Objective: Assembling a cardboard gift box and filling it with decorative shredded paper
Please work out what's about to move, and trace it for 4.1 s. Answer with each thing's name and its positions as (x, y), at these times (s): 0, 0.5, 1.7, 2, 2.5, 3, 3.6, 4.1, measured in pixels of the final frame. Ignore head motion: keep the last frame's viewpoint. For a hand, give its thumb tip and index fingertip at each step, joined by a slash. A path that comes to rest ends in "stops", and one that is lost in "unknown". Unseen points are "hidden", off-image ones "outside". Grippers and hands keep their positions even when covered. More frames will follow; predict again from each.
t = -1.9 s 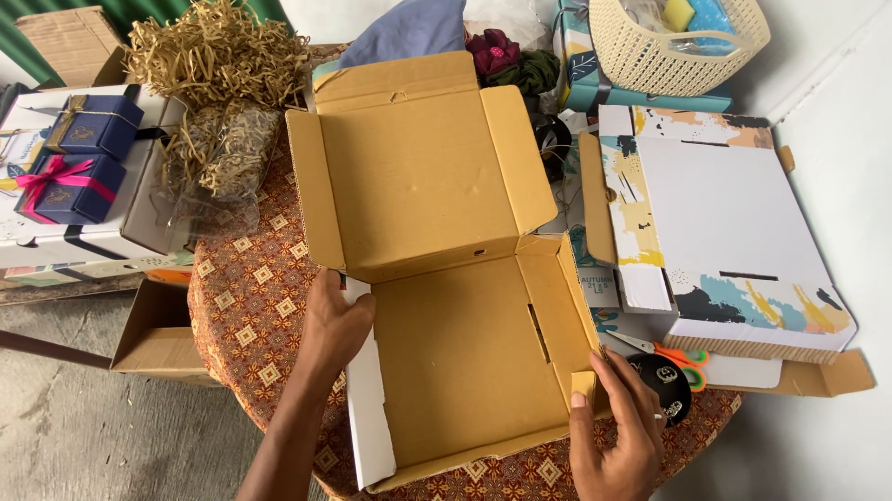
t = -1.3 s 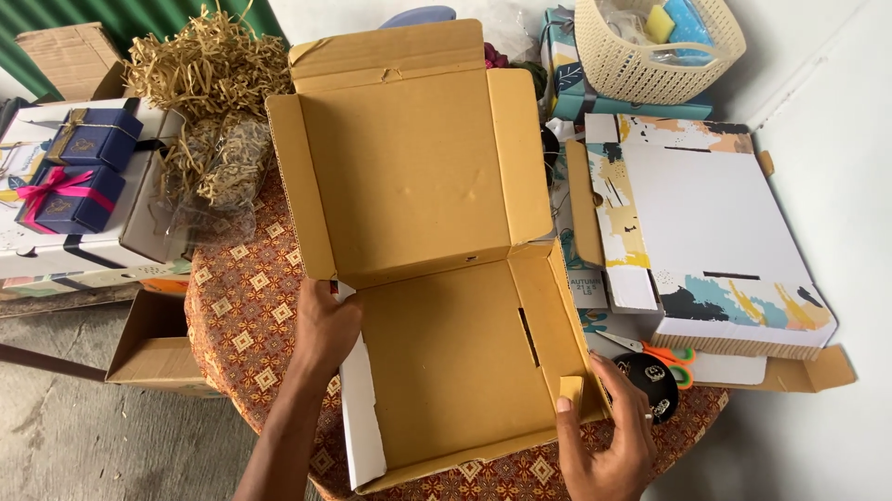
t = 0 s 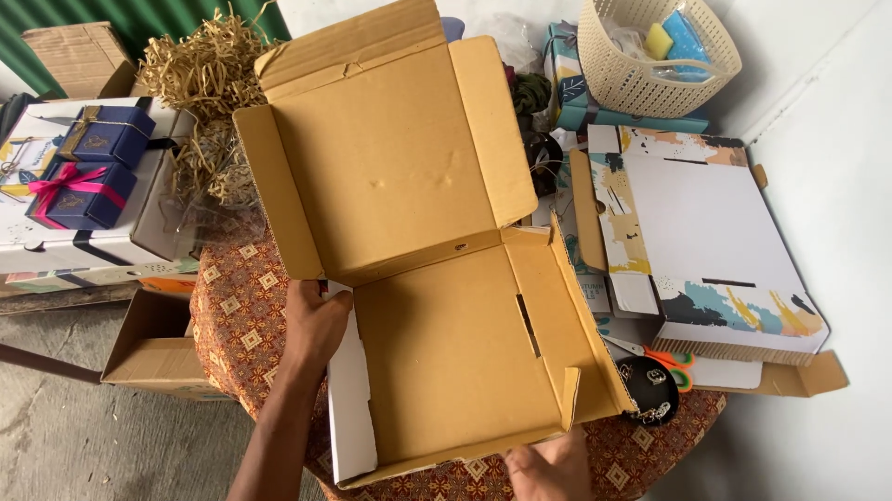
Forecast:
brown and white cardboard gift box: (429, 269) (441, 269) stops
left hand: (343, 307)/(329, 307) (356, 308)/(342, 311) (367, 351)/(362, 331) (367, 350)/(353, 324) (372, 385)/(340, 275) (373, 388)/(340, 275) (358, 317)/(360, 294) (361, 312)/(347, 299)
right hand: (518, 452)/(556, 448) (497, 434)/(520, 423) (503, 437)/(556, 373) (503, 440)/(555, 375) (503, 435)/(550, 375) (503, 437)/(556, 369) (503, 433)/(552, 368) (517, 439)/(552, 370)

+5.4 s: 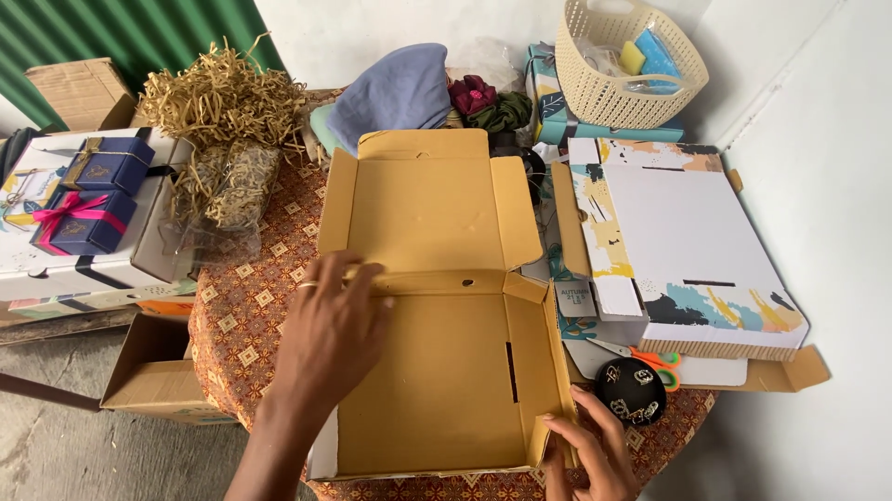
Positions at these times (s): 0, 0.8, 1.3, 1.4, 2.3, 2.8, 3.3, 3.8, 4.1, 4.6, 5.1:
left hand: (388, 300)/(379, 274) (496, 332)/(546, 292) (549, 400)/(531, 314) (546, 429)/(531, 316) (532, 428)/(539, 335) (520, 409)/(541, 333) (495, 319)/(488, 313) (502, 320)/(511, 285) (503, 321)/(505, 291) (504, 324)/(507, 302) (498, 318)/(504, 287)
right hand: (564, 441)/(546, 416) (555, 437)/(540, 414) (548, 441)/(540, 415) (546, 440)/(539, 419) (558, 434)/(570, 402) (531, 446)/(544, 395) (536, 428)/(529, 385) (516, 414)/(519, 384) (517, 413)/(515, 381) (518, 376)/(528, 328) (516, 316)/(521, 247)

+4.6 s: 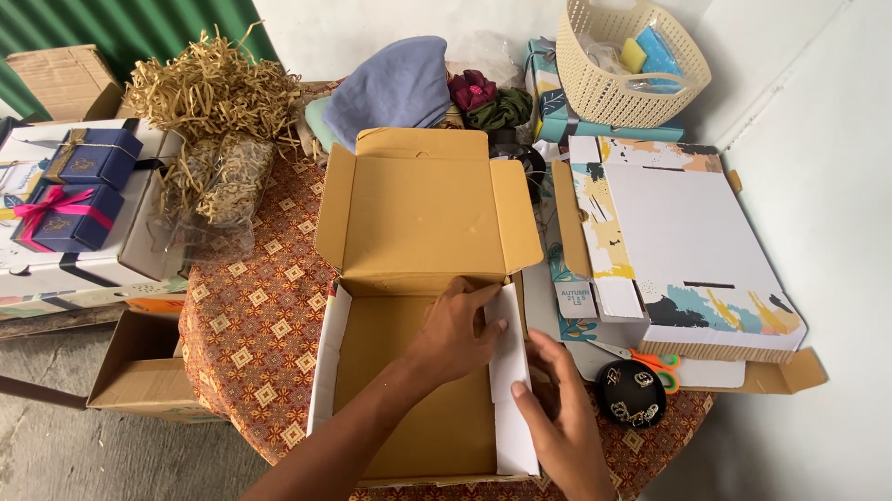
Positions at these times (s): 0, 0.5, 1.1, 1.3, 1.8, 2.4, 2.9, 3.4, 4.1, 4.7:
left hand: (500, 326)/(503, 304) (495, 320)/(500, 289) (496, 323)/(502, 301) (493, 330)/(496, 305) (500, 351)/(500, 316) (505, 366)/(514, 310) (508, 376)/(510, 318) (508, 366)/(507, 340) (527, 393)/(534, 388) (531, 429)/(522, 367)
right hand: (516, 380)/(525, 331) (513, 318)/(519, 248) (511, 302)/(512, 257) (509, 300)/(509, 257) (511, 296)/(507, 256) (511, 304)/(506, 267) (507, 309)/(503, 268) (515, 304)/(508, 272) (515, 303)/(505, 272) (505, 305)/(506, 273)

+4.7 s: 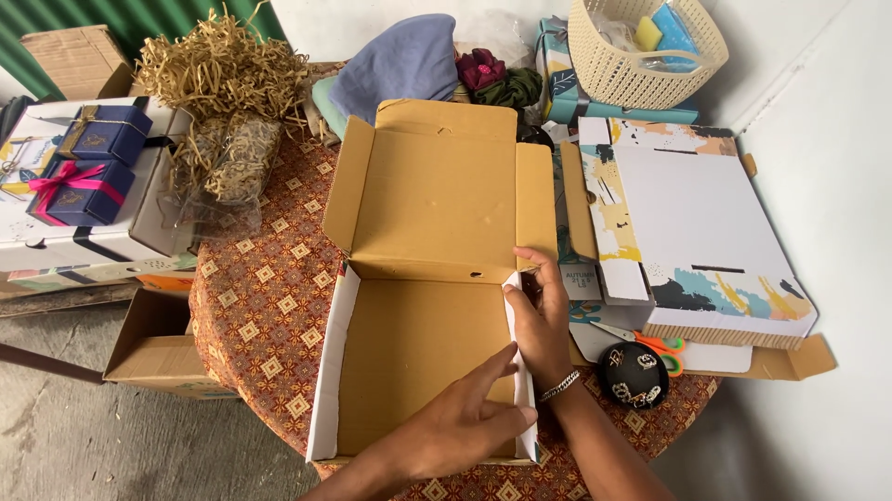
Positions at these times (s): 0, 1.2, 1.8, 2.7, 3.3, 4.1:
left hand: (531, 409)/(525, 348) (354, 305)/(349, 259) (370, 271)/(365, 279) (337, 256)/(338, 284) (331, 255)/(341, 236) (331, 231)/(325, 217)
right hand: (509, 286)/(512, 254) (516, 306)/(522, 252) (514, 287)/(520, 235) (510, 281)/(518, 235) (510, 283)/(521, 238) (516, 285)/(528, 245)

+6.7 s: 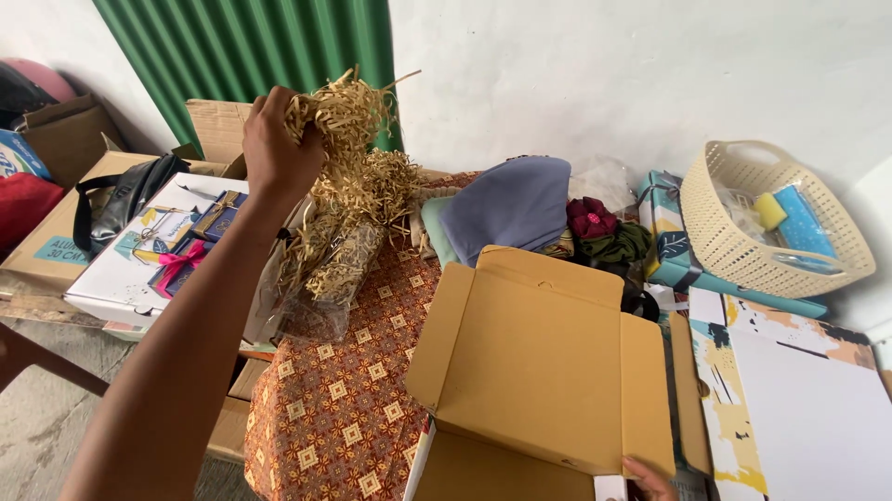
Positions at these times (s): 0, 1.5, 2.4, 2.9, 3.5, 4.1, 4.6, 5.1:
brown and white cardboard gift box: (519, 448) outside stops
bunch of tan shredded paper: (339, 122) outside outside outside outside outside outside outside
left hand: (310, 132)/(302, 110) outside outside outside outside outside outside outside
right hand: (627, 489)/(620, 457) outside outside outside outside outside outside outside

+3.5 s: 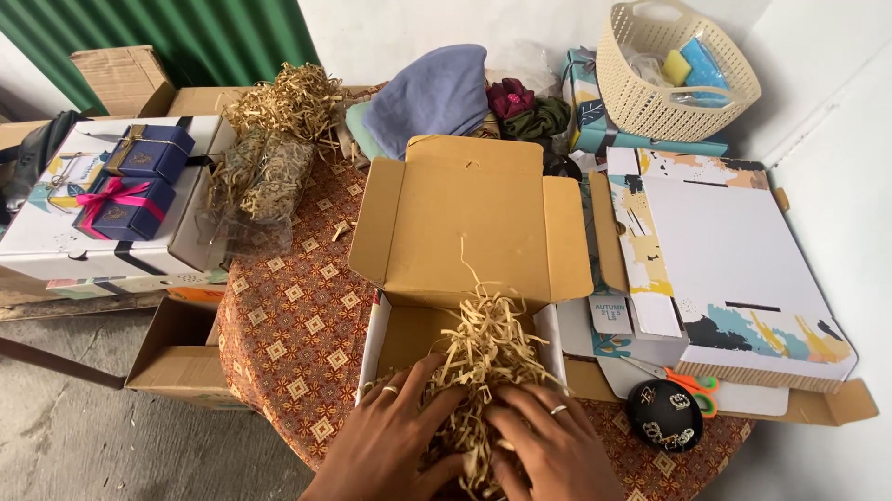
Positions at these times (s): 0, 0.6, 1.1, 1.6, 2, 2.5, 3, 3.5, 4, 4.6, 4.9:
bunch of tan shredded paper: (477, 385) (479, 388) (475, 395) (470, 389) (467, 394) (464, 381) (462, 390) (457, 392) (459, 390) (448, 388) (448, 385)
left hand: (468, 460)/(463, 395) (449, 435)/(442, 400) (410, 417)/(423, 401) (435, 467)/(443, 414) (441, 457)/(444, 407) (465, 469)/(452, 448) (462, 452)/(433, 438) (446, 445)/(431, 408) (451, 444)/(440, 404) (453, 469)/(422, 447) (454, 465)/(416, 454)
right hand: (493, 456)/(490, 416) (518, 461)/(515, 441) (542, 441)/(533, 430) (514, 458)/(490, 408) (513, 486)/(498, 399) (491, 470)/(491, 451) (521, 453)/(497, 418) (494, 400)/(475, 342) (497, 381)/(483, 359) (479, 410)/(445, 378) (471, 406)/(451, 344)

